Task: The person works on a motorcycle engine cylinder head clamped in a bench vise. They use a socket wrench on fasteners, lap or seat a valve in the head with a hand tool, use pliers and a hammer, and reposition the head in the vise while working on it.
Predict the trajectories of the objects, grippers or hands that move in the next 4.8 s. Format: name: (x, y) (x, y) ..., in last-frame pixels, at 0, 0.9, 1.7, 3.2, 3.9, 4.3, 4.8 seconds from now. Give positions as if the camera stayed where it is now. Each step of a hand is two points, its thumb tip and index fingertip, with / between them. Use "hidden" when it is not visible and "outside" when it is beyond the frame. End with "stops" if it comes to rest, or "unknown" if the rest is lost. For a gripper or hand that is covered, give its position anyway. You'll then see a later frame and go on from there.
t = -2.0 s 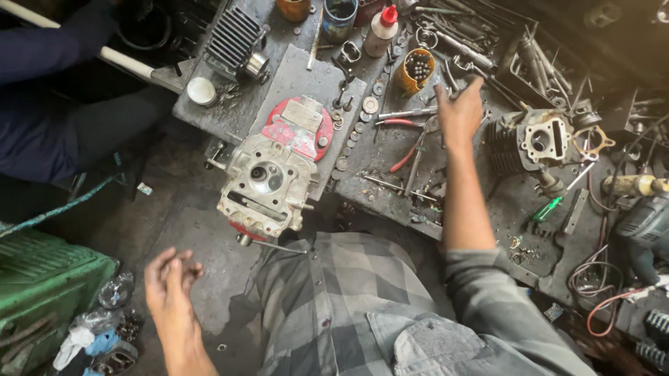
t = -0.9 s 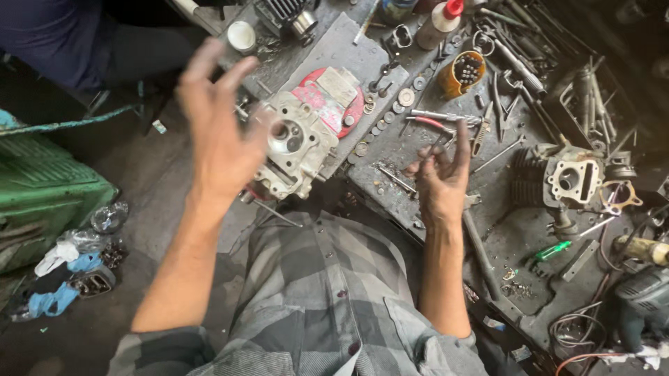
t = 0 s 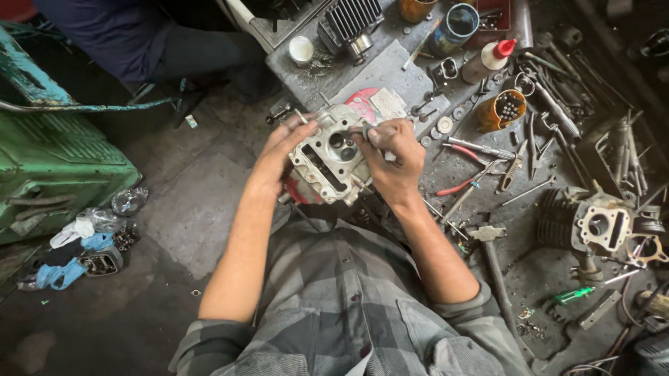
small engine valve: (361, 143) (351, 142) (348, 144) (352, 143) (407, 85) (430, 61) (412, 74)
left hand: (309, 127)/(316, 119) (317, 126)/(317, 111) (319, 127)/(318, 109) (318, 128)/(316, 110) (319, 129)/(320, 109) (315, 129)/(313, 113) (227, 164)/(234, 156)
right hand: (357, 137)/(370, 139) (331, 177)/(342, 147) (344, 172)/(349, 151) (340, 174)/(347, 152) outside (431, 70)/(436, 62) (460, 100)/(465, 97)

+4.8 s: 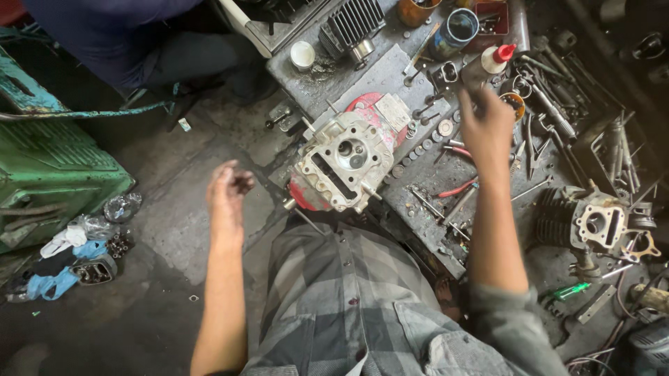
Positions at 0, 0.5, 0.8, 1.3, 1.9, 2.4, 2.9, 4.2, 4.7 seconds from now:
T-handle valve seat cutter: (457, 206) (457, 206) (457, 206) (489, 204) (402, 194) (344, 151) (340, 146) (323, 150) (329, 141)
left hand: (228, 171)/(234, 162) (234, 159)/(223, 149) (263, 133)/(253, 121) (254, 146)/(247, 137) (322, 182)/(303, 130) (330, 172)/(332, 134) (339, 174)/(332, 127) (369, 253)/(341, 217) (480, 70)/(475, 98)
right hand: (461, 103)/(465, 100) (451, 241)/(466, 226) (449, 228)/(463, 211) (488, 214)/(494, 212) (426, 211)/(417, 181) (427, 175)/(380, 151) (412, 211)/(396, 193) (429, 206)/(409, 172) (437, 160)/(414, 153)

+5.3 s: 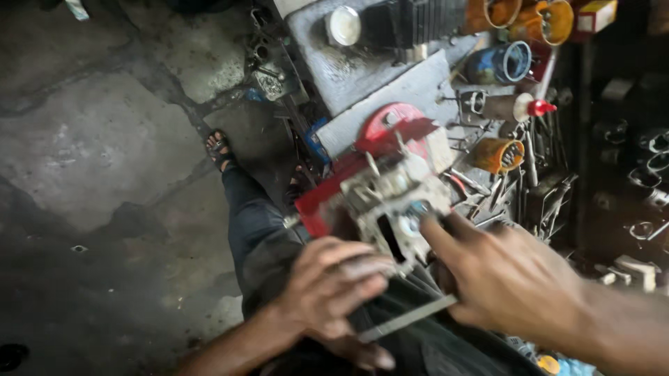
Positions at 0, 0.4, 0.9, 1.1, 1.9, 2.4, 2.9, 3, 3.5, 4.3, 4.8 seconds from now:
T-handle valve seat cutter: (444, 232) (470, 259) (453, 250) (435, 244) (480, 266) (427, 240) (463, 251) (456, 248) (430, 233) (485, 271) (447, 293)
left hand: (393, 353)/(383, 268) (581, 226)/(586, 196) (438, 331)/(387, 329) (393, 336)/(372, 270) (546, 234)/(445, 218) (406, 348)/(397, 261) (585, 226)/(537, 219) (590, 209)/(493, 202) (391, 349)/(386, 272) (506, 296)/(433, 272) (403, 333)/(455, 277)
right hand: (457, 281)/(447, 230) (470, 279)/(444, 240) (485, 278)/(478, 219) (460, 274)/(439, 221) (532, 259)/(561, 197) (455, 268)/(444, 228) (496, 272)/(456, 237) (522, 271)/(496, 226) (450, 268)/(450, 233) (517, 276)/(526, 215) (469, 283)/(467, 240)

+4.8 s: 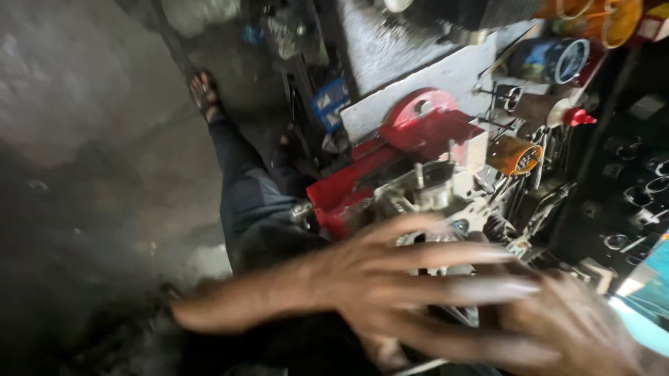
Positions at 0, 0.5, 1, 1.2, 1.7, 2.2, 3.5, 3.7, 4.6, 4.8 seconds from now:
T-handle valve seat cutter: (460, 308) (476, 256) (478, 259) (439, 213) (465, 237) stops
small engine valve: (483, 91) (483, 91) (483, 91) (483, 91) (483, 91) (568, 97) (453, 186) (449, 180) (446, 214) (438, 199)
left hand: (436, 370)/(492, 312) (554, 238)/(522, 231) (235, 79)/(235, 70) (221, 154)/(212, 145) (267, 239)/(231, 222) (303, 258)/(284, 226) (396, 174)/(396, 124) (400, 174)/(400, 125) (400, 179)/(394, 122) (398, 178)/(393, 120)
right hand: (484, 300)/(484, 251) (540, 312)/(468, 260) (462, 272)/(452, 266) (416, 221)/(419, 213) (515, 121)/(519, 109) (550, 117)/(560, 118) (457, 199)/(481, 211) (454, 193)/(472, 205) (433, 246)/(453, 232) (426, 237)/(439, 218)

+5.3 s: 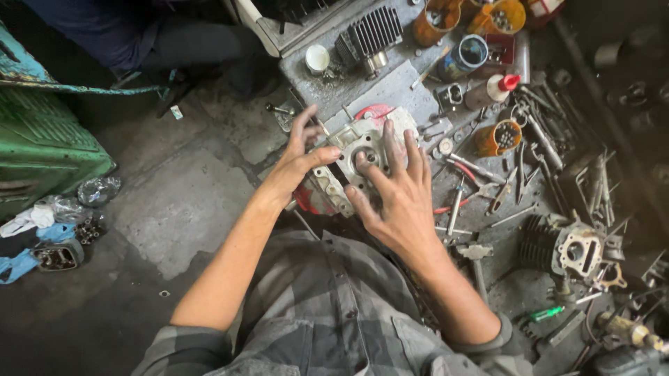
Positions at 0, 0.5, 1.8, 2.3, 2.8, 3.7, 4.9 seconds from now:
left hand: (335, 154)/(315, 107) (333, 151)/(324, 114) (332, 147)/(321, 113) (331, 150)/(324, 116) (333, 151)/(327, 119) stops
right hand: (351, 187)/(360, 161) (356, 187)/(362, 160) (351, 178)/(359, 161) (354, 186)/(362, 162) (358, 193)/(365, 165) (356, 163)/(373, 159) (360, 193)/(361, 160)

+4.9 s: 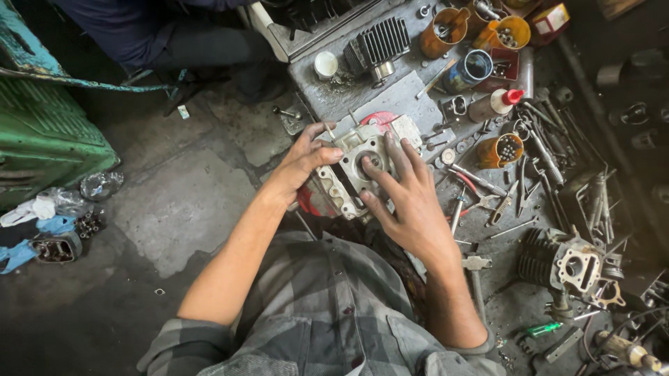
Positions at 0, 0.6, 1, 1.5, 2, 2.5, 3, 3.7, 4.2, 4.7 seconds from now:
right hand: (362, 197)/(365, 164) (355, 189)/(365, 172) (363, 192)/(368, 169) (357, 186)/(363, 169) (356, 185)/(361, 167) (359, 182)/(360, 165) (359, 165)/(367, 160) (359, 184)/(366, 166) (382, 168)/(372, 158) (368, 169)/(371, 159)

